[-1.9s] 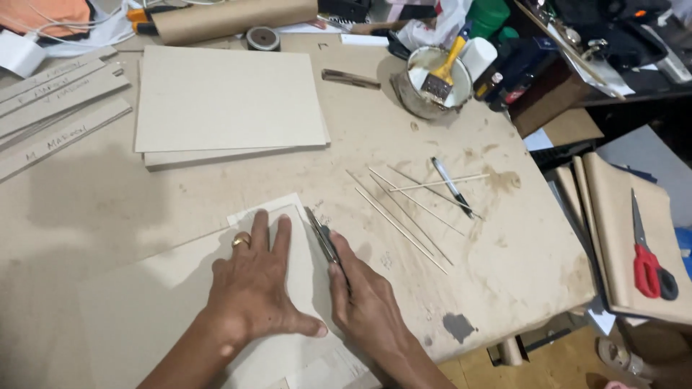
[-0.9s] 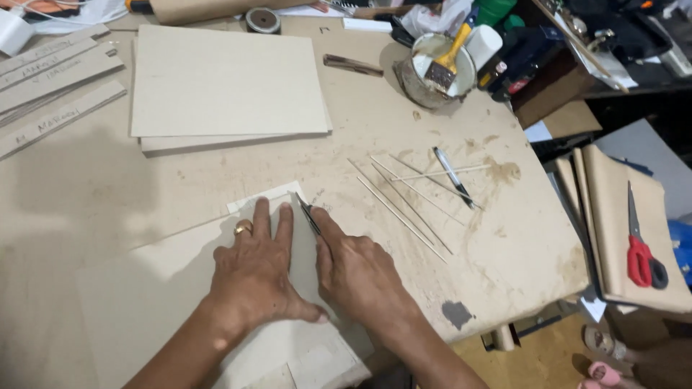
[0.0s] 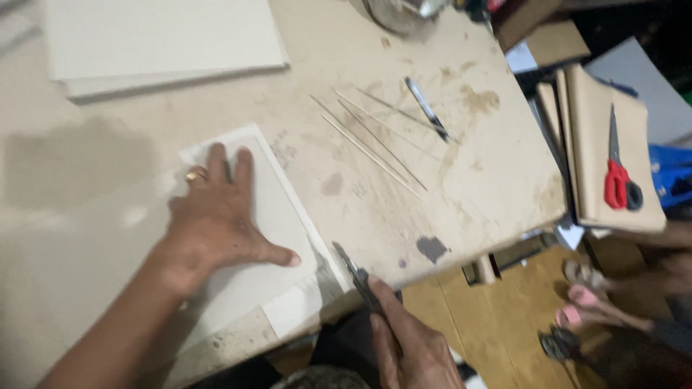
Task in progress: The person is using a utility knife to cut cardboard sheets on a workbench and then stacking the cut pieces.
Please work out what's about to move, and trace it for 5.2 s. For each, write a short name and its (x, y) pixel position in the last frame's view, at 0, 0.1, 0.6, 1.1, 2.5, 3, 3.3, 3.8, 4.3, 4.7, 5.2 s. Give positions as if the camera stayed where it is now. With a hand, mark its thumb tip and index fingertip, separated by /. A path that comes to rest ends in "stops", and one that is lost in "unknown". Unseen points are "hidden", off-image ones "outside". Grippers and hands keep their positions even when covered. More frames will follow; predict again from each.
utility knife: (359, 281) (343, 250) (280, 171) (270, 161) (339, 275) (355, 256) (314, 220) (279, 168) (274, 165) (299, 212) (341, 295)
right hand: (370, 322)/(371, 276) (355, 287)/(356, 245) (292, 199)/(288, 159) (284, 184)/(275, 149) (355, 311)/(352, 269) (365, 285)/(365, 245) (326, 252)/(325, 210) (291, 197)/(289, 158) (286, 193)/(280, 155) (313, 244)/(300, 204) (362, 355)/(357, 300)

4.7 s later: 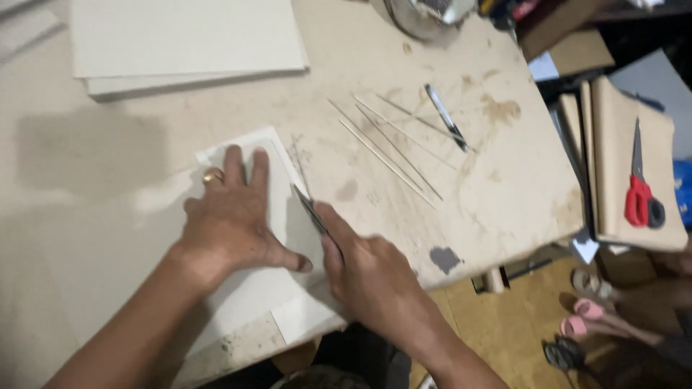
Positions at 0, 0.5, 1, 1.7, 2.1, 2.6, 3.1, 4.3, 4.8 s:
utility knife: (311, 213) (349, 296) (351, 273) (295, 175) (289, 166) (317, 227) (346, 298) (298, 169) (289, 165)
right hand: (325, 246)/(313, 205) (368, 359)/(365, 303) (366, 308)/(364, 264) (307, 209)/(306, 168) (301, 198)/(297, 157) (334, 267)/(325, 223) (363, 361)/(359, 300) (311, 206)/(311, 163) (300, 203)/(299, 159)

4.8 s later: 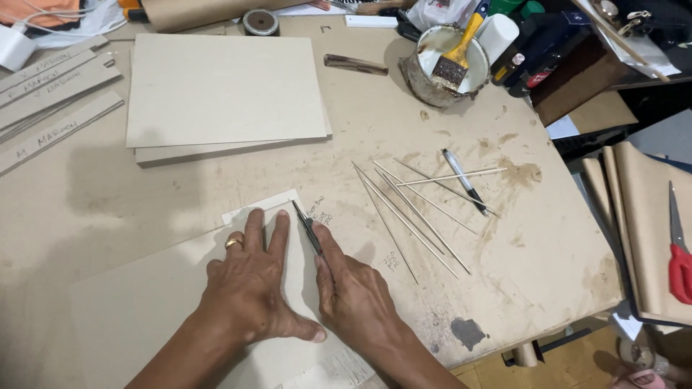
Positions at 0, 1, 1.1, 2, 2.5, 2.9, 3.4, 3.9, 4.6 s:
utility knife: (308, 227) (356, 361) (358, 370) (309, 234) (305, 224) (364, 356) (373, 333) (431, 297) (436, 270)
large cardboard sheet: (184, 313) (194, 330) (193, 332) (181, 318) (184, 320) (189, 331) (191, 331) (223, 322) (205, 341)
left hand: (324, 343)/(281, 213) (322, 343)/(282, 214) (323, 343)/(282, 214) (324, 347)/(280, 215) (324, 343)/(284, 213) (323, 344)/(283, 215) (323, 343)/(283, 216) (283, 315)/(263, 220) outside/(25, 362)
right hand: (317, 265)/(318, 222) outside/(375, 368) outside/(377, 375) (322, 271)/(321, 229) (320, 258)/(312, 216) outside/(373, 356) (389, 374)/(381, 321) (441, 329)/(447, 288) (355, 337)/(350, 303)

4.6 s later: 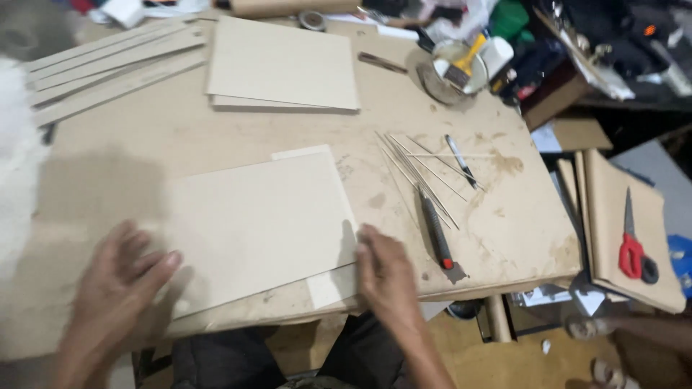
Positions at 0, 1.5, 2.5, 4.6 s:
large cardboard sheet: (257, 232) (239, 253) (175, 304) hidden
trimmed cardboard sheet: hidden hidden (353, 186) (350, 37)
left hand: (175, 258)/(128, 225) (171, 296)/(146, 258) outside/(77, 364) unknown
right hand: (366, 252)/(364, 229) (359, 256)/(362, 235) (428, 241)/(418, 230) (395, 91)/(389, 92)

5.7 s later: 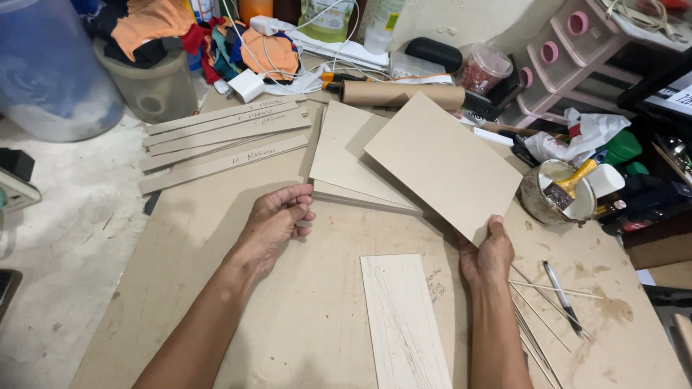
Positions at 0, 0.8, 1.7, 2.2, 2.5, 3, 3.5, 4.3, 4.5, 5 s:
trimmed cardboard sheet: (443, 168) (436, 169) (369, 253) (314, 359) outside (261, 376) (243, 380) (235, 385) (243, 352) (258, 331)
stack of cardboard sheets: (351, 151) (351, 146) (201, 234) (127, 319) (263, 351) (271, 333) (250, 352) (242, 356) (250, 325) (265, 308)
left hand: (305, 210)/(309, 191) (314, 154)/(308, 160) (277, 371)/(273, 326) outside/(78, 371) outside/(97, 345) outside/(151, 344) outside/(159, 336) outside/(146, 332) outside/(139, 336) outside/(161, 355)
right hand: (498, 219)/(489, 213) (492, 218)/(482, 211) (402, 322)/(399, 302) outside/(349, 338) outside/(365, 321) (311, 380)/(336, 320) outside/(310, 381) outside/(355, 322) (321, 375)/(322, 354) (329, 346)/(326, 329)

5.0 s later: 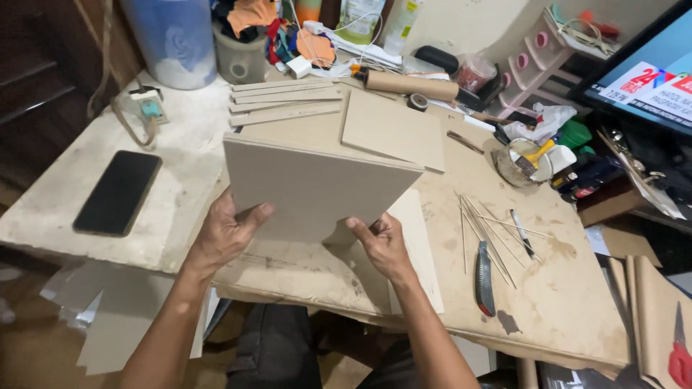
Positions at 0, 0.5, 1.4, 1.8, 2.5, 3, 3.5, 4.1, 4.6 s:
trimmed cardboard sheet: (314, 192) (316, 180) (322, 176) (319, 170) (320, 178) (336, 181) (341, 196) (345, 205) (345, 205)
stack of cardboard sheets: (314, 190) (316, 178) (322, 176) (320, 168) (320, 177) (336, 181) (341, 196) (345, 205) (345, 207)
left hand: (268, 205)/(267, 182) (271, 195)/(268, 180) (292, 178)/(257, 130) (295, 174)/(282, 150) (296, 189)/(273, 162) (302, 161)/(290, 139) (305, 163)/(279, 125) (295, 171)/(276, 148) (296, 176)/(277, 152)
right hand: (352, 224)/(351, 214) (357, 218)/(357, 217) (364, 199)/(384, 206) (361, 208)/(362, 197) (354, 205)/(353, 203) (375, 189)/(376, 190) (380, 191)/(385, 191) (374, 197)/(373, 192) (372, 199)/(373, 196)

